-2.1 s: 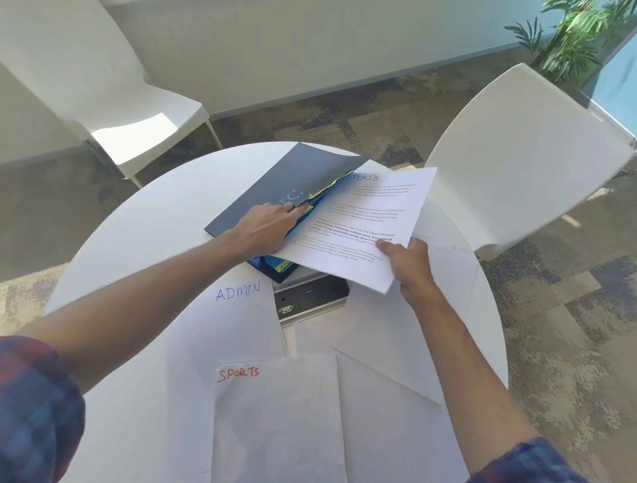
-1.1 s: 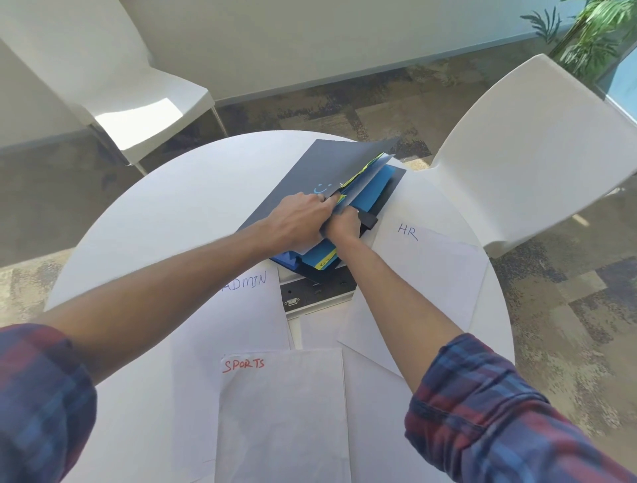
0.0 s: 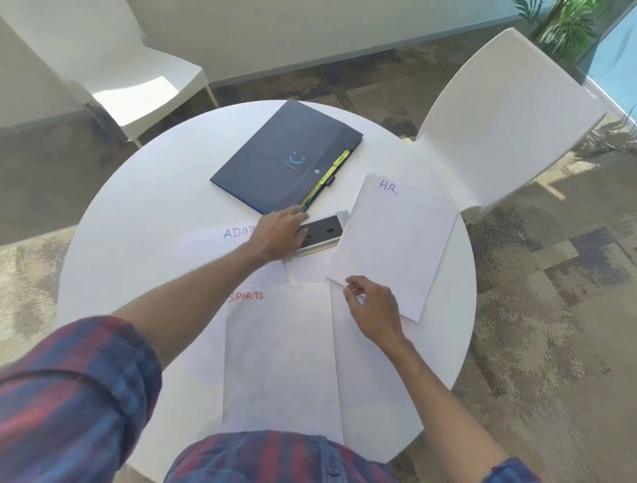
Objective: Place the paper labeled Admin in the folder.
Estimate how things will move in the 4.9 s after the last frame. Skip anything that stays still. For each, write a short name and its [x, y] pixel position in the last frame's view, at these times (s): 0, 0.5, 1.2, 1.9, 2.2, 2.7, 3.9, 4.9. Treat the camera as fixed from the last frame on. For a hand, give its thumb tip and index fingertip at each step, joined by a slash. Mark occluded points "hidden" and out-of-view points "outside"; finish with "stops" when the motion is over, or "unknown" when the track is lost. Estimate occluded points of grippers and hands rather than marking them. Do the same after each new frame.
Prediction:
papers labeled SPORTS: [282, 364] [282, 364] [282, 355] [287, 347] [287, 343] [295, 344] [287, 314] [292, 311]
left hand: [300, 232]/[302, 224] [299, 351]/[288, 321] [247, 383]/[215, 368] [226, 365]/[220, 392] [228, 355]/[216, 375] [245, 373]/[245, 364] [236, 332]/[232, 315] [240, 328]/[237, 306]
right hand: [348, 292]/[346, 285] [376, 334]/[385, 312] [317, 366]/[332, 353] [325, 348]/[324, 341] [324, 348]/[325, 336] [320, 345]/[329, 335] [294, 338]/[306, 334] [305, 340]/[312, 338]

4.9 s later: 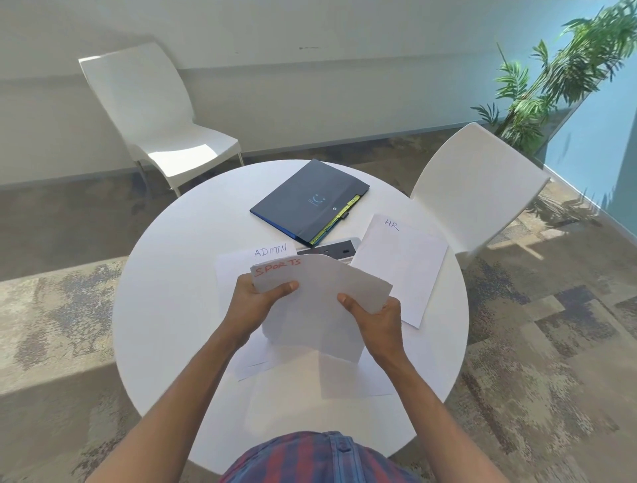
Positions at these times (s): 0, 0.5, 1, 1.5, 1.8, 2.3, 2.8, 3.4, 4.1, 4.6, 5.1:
papers labeled SPORTS: [317, 306] [316, 293] [339, 275] [347, 273] [362, 258] [382, 249] [385, 249] [378, 248] stops
left hand: [294, 285]/[292, 270] [289, 262]/[289, 268] [307, 283]/[309, 286] [314, 280]/[314, 271] [322, 262]/[317, 252] [316, 226]/[314, 223] [325, 230]/[308, 214] [323, 234]/[307, 214] [321, 215]/[312, 217] [317, 219]/[319, 205] [315, 217]/[324, 200]
right hand: [340, 297]/[346, 295] [349, 296]/[355, 320] [365, 276]/[364, 280] [366, 283]/[368, 285] [379, 271]/[380, 272] [394, 258]/[397, 258] [397, 258]/[399, 259] [390, 257]/[390, 257] stops

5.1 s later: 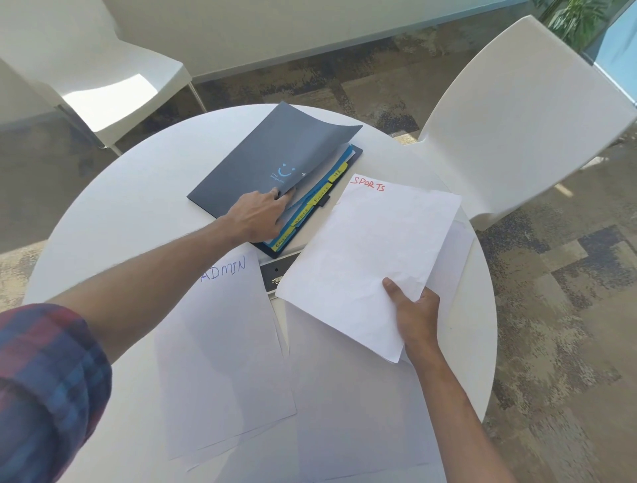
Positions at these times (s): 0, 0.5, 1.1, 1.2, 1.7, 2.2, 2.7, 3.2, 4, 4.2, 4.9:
papers labeled SPORTS: [370, 262] [371, 264] [372, 266] [372, 266] [369, 264] [369, 264] [370, 264] [368, 264] [360, 254] [350, 238] [340, 201]
left hand: [281, 212]/[294, 182] [288, 216]/[267, 219] [277, 220]/[271, 219] [275, 215]/[269, 217] [273, 207]/[265, 211] [275, 211]/[268, 217] [281, 220]/[272, 214] [268, 219]/[268, 217] [254, 202]/[275, 188] [256, 204]/[277, 190] [261, 201]/[286, 189]
right hand: [388, 279]/[388, 281] [388, 281]/[388, 284] [390, 282]/[390, 283] [389, 281]/[390, 283] [386, 280]/[388, 282] [386, 281]/[388, 283] [388, 280]/[390, 283] [386, 280]/[387, 282] [378, 269]/[380, 268] [369, 253]/[372, 250] [365, 215]/[366, 208]

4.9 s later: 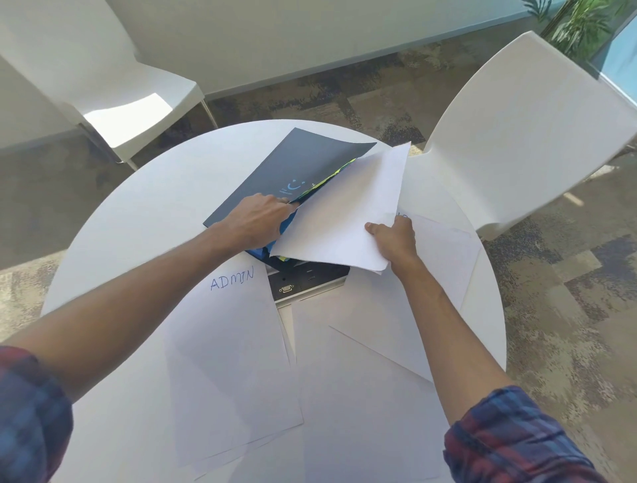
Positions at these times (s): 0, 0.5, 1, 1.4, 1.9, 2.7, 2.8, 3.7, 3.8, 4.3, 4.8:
dark expanding folder with yellow tabs: [282, 188] [305, 194] [301, 193] [286, 188] [267, 206] stops
papers labeled SPORTS: [345, 212] [340, 205] [346, 192] hidden hidden hidden hidden hidden hidden hidden hidden
paper with large ADMIN label: [231, 359] [231, 359] [231, 359] [231, 359] [231, 359] [223, 366] [222, 363] [219, 368] [220, 365] [228, 376] [292, 427]
left hand: [270, 212]/[293, 201] [291, 225]/[308, 214] [306, 223]/[308, 218] [306, 240]/[323, 216] [284, 403]/[279, 378] [216, 426]/[166, 420] [215, 427]/[168, 420] [206, 432]/[159, 408] [207, 432]/[160, 407] [160, 405]/[157, 392] [208, 470]/[225, 455]
right hand: [370, 225]/[371, 219] [327, 215]/[331, 217] [319, 216]/[319, 217] [334, 273]/[334, 271] [328, 409]/[329, 382] [258, 394]/[286, 370] [259, 390]/[287, 365] [252, 371]/[276, 354] [253, 368]/[270, 363] [277, 395]/[268, 387] [336, 472]/[331, 451]

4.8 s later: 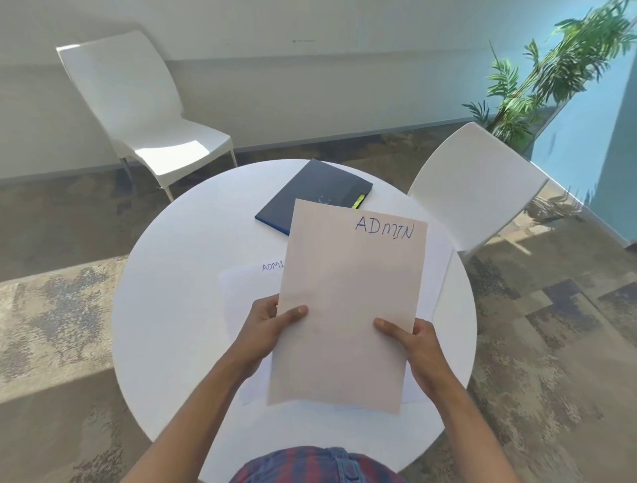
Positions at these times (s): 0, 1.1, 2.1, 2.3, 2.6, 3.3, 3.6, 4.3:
paper with large ADMIN label: [347, 306] [376, 293] [347, 298] [329, 285] [314, 258] [326, 255] [321, 277] [332, 301]
paper with small ADMIN label: [249, 304] [269, 320] [266, 318] [251, 290] [242, 262] [256, 242] [254, 266] hidden
left hand: [306, 309]/[314, 306] [253, 328]/[221, 325] [244, 304]/[249, 301] [247, 273]/[256, 267] [262, 247]/[273, 238] [289, 264]/[295, 258] [291, 273]/[292, 270] [312, 271]/[311, 264]
right hand: [379, 322]/[373, 318] [403, 299]/[401, 297] [377, 294]/[373, 287] [359, 281]/[355, 277] [348, 255]/[351, 250] [359, 269]/[362, 259] [349, 284]/[352, 285] [359, 282]/[366, 274]

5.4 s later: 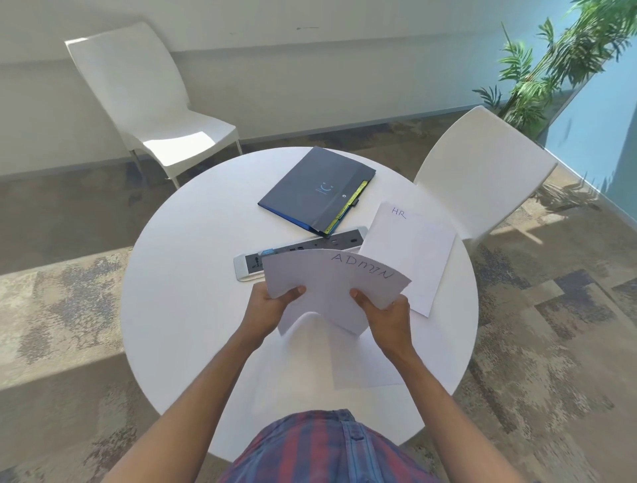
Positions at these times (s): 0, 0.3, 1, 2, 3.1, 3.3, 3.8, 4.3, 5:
paper with large ADMIN label: [328, 286] [322, 282] [354, 261] [400, 236] [396, 234] stops
left hand: [303, 287]/[301, 276] [294, 285]/[297, 284] [325, 261]/[330, 253] [340, 215]/[323, 195] [334, 209]/[333, 186] [331, 205]/[334, 183] [327, 200]/[334, 183] [320, 192]/[325, 192] [329, 211]/[318, 200]
right hand: [355, 290]/[359, 287] [349, 301]/[357, 321] [379, 272]/[377, 274] [412, 247]/[413, 247] [409, 245]/[409, 246] stops

